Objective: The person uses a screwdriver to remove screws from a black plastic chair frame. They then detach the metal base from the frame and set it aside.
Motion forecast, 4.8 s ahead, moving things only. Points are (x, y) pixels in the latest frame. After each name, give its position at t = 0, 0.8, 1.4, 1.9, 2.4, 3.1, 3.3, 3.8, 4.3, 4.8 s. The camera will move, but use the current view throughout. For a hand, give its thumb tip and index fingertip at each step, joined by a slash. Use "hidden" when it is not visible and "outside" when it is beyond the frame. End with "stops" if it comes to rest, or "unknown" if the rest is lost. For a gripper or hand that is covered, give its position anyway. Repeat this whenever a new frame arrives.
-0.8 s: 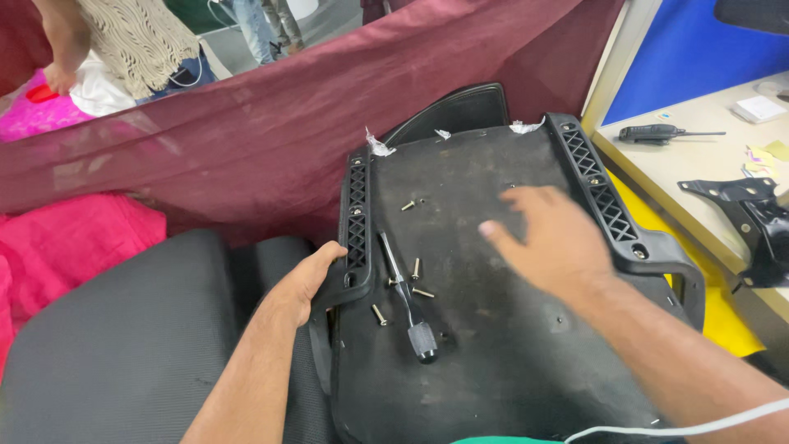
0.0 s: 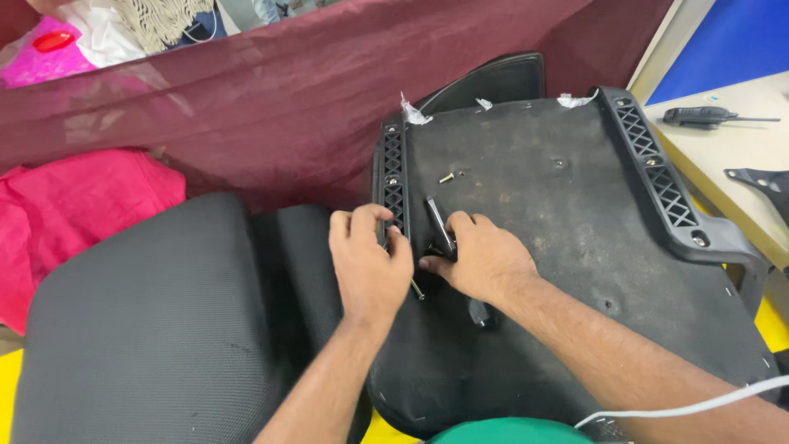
black-handled screwdriver: (454, 253) (541, 204) (557, 217) stops
silver screw: (446, 178) (446, 178) (446, 178) (446, 178) (446, 178) (448, 188) (444, 178) (453, 205) (473, 268) outside
silver screw: (470, 265) (470, 265) (476, 302) hidden hidden hidden hidden hidden hidden hidden
silver screw: (418, 291) hidden hidden (430, 287) hidden hidden hidden (427, 242) (355, 299) (368, 355)
left hand: (391, 235)/(384, 219) (441, 283)/(430, 266) (437, 294)/(434, 282) (428, 290)/(422, 284) (448, 260)/(452, 244) (444, 272)/(445, 254) (442, 275)/(443, 257) (426, 247)/(422, 236) (358, 302)/(360, 293) (372, 354)/(377, 352)
right hand: (431, 262)/(457, 232) (522, 192)/(516, 189) (476, 306)/(468, 280) (474, 240)/(464, 224) (474, 236)/(466, 229) (458, 190)/(451, 186) (452, 172)/(445, 172) (465, 205)/(457, 203) (473, 278)/(470, 266) outside

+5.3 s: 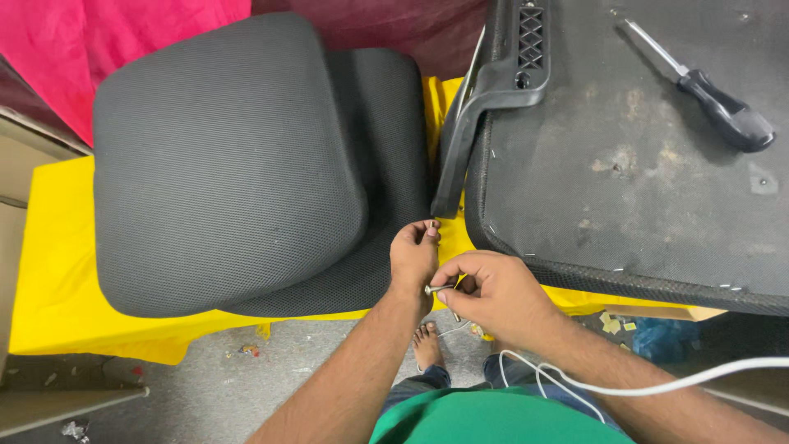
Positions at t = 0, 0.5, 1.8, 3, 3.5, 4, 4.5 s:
silver screw: (438, 289) (576, 196) (192, 232) hidden hidden hidden hidden
silver screw: (434, 226) (439, 223) (159, 227) (129, 255) hidden hidden hidden
left hand: (434, 228)/(437, 227) (440, 225)/(447, 220) (159, 229)/(164, 222) (128, 255)/(132, 253) (144, 248)/(143, 240) (138, 207)/(136, 184) (330, 229)/(322, 192)
right hand: (444, 300)/(439, 290) (571, 212)/(574, 196) (201, 238)/(202, 232) (127, 257)/(129, 254) (119, 254)/(118, 244) (196, 237)/(201, 226) (332, 252)/(328, 245)

